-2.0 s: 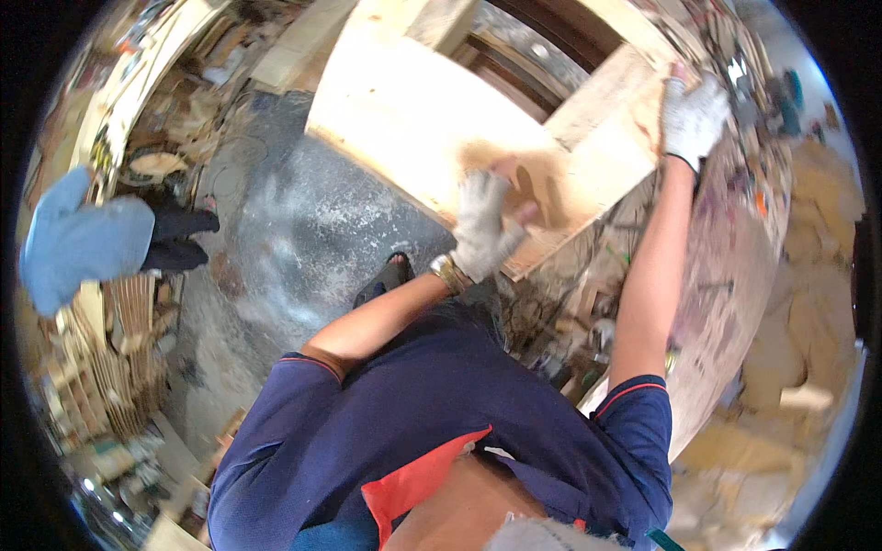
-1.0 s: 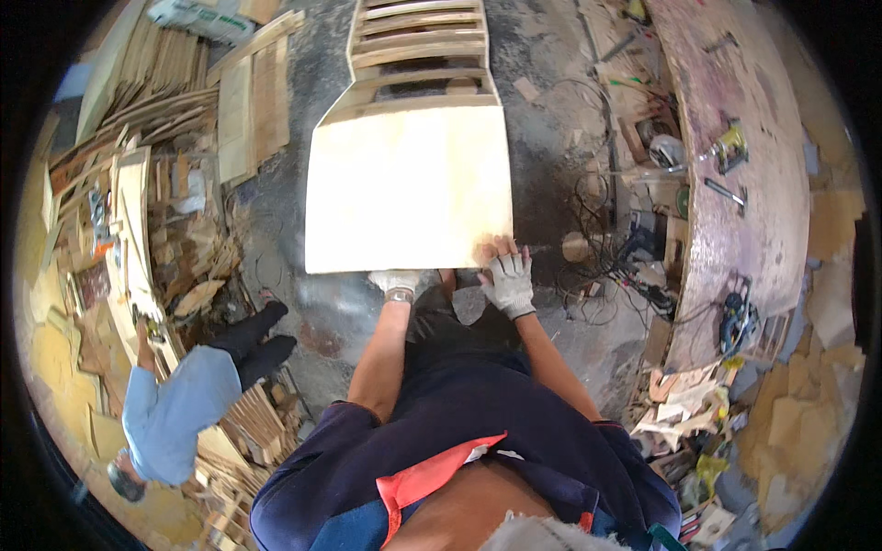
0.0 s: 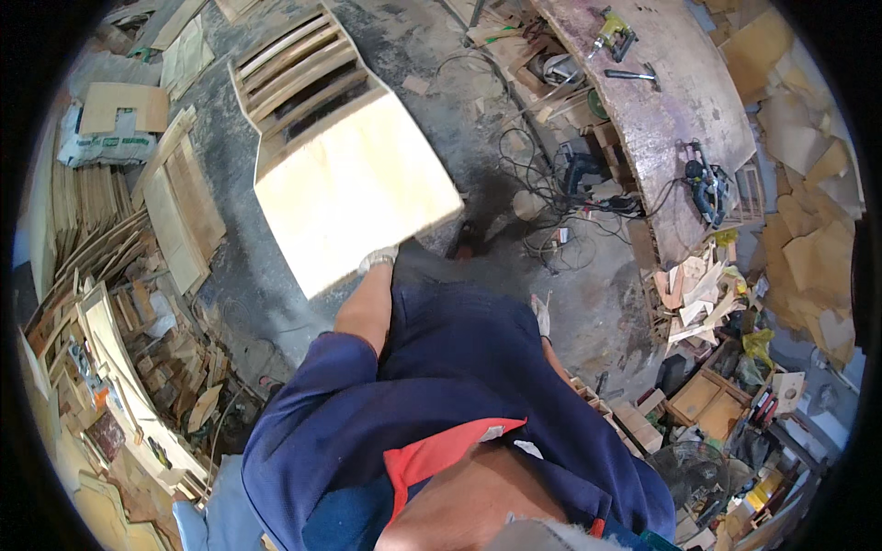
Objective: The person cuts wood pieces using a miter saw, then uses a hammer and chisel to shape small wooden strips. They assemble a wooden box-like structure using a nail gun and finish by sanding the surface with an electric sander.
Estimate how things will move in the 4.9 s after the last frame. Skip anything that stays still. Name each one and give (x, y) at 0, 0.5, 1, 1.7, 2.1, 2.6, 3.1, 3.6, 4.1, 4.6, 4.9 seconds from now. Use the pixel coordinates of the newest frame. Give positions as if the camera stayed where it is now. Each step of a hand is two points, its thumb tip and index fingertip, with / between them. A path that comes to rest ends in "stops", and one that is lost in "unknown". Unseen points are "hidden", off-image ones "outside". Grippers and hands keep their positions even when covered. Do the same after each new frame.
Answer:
left hand: (396, 240)/(384, 237) (356, 235)/(371, 237) (498, 459)/(506, 456) (644, 500)/(616, 511) (691, 497)/(677, 515) (708, 518)/(685, 522) outside/(653, 544) (685, 437)/(709, 418) (491, 289)/(471, 279) (509, 317)/(493, 309) (505, 318)/(488, 309)
right hand: (530, 296)/(529, 296) (522, 312)/(518, 313) (507, 341)/(508, 341) (511, 372)/(507, 372) (503, 375)/(496, 375) (545, 370)/(540, 369) (529, 321)/(529, 320) (534, 281)/(536, 279) (557, 189)/(567, 200) (562, 187)/(582, 198) (565, 174)/(581, 186)

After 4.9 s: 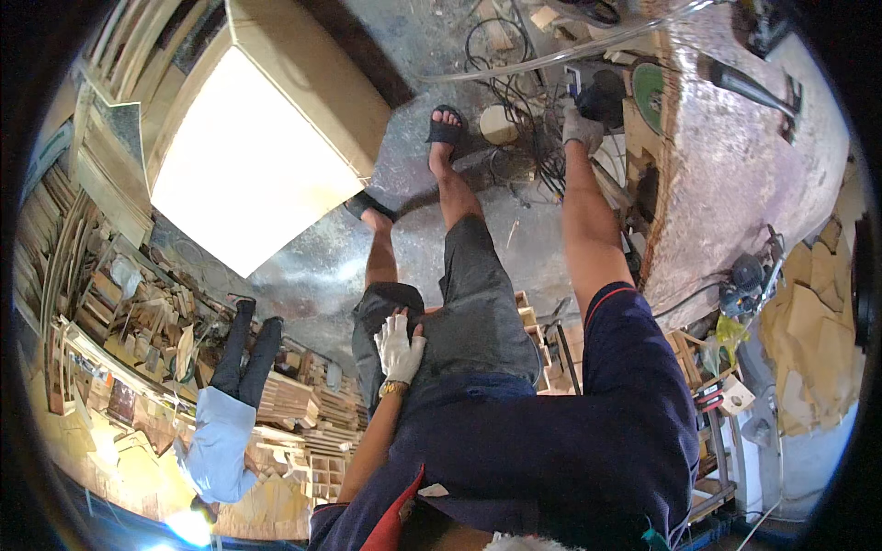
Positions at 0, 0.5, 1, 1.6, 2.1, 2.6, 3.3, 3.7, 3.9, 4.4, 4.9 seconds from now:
dark electric drill with blue tip: (587, 105) (435, 208) (320, 381) (270, 354) (240, 324) (235, 306) stops
left hand: (419, 328)/(404, 310) (375, 308)/(360, 287) (299, 307)/(334, 295) (250, 281)/(278, 262) (242, 261)/(253, 249) (240, 250)/(247, 248) (243, 247)/(249, 244) (250, 241)/(256, 234) (251, 242)/(257, 233) (243, 246)/(249, 244) (249, 242)/(255, 237)
right hand: (565, 105)/(588, 124) (439, 216)/(469, 191) (385, 375)/(375, 342) (327, 353)/(295, 302) (273, 332)/(247, 295) (262, 313)/(246, 279) (263, 312)/(245, 274) (268, 308)/(250, 270) (269, 310)/(249, 271) (266, 306)/(247, 268) (264, 313)/(240, 273)

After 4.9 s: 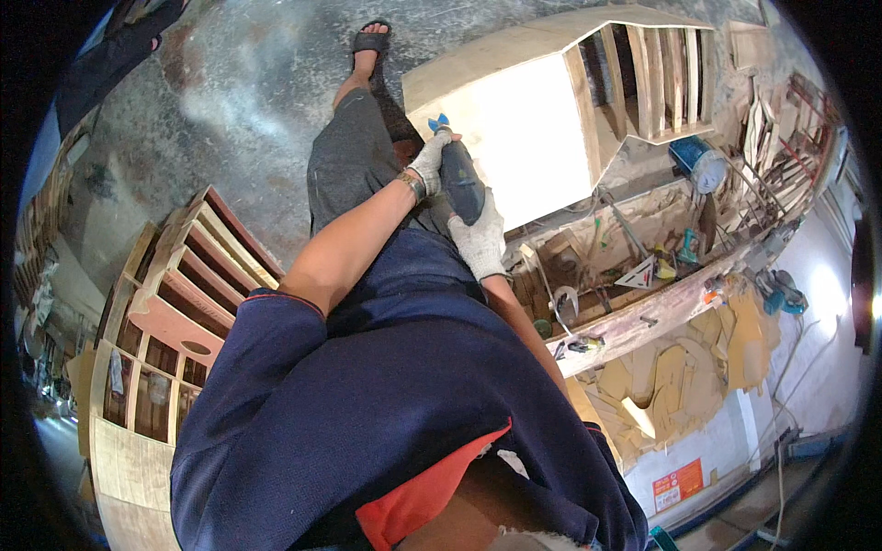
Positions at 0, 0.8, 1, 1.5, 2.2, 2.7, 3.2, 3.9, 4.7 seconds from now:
right hand: (454, 217)/(483, 184) (453, 218)/(484, 187) (451, 217)/(482, 187) (454, 218)/(482, 181) (457, 217)/(485, 176) (463, 217)/(486, 178) (465, 218)/(487, 178) (471, 203)/(486, 166) (470, 213)/(486, 173)

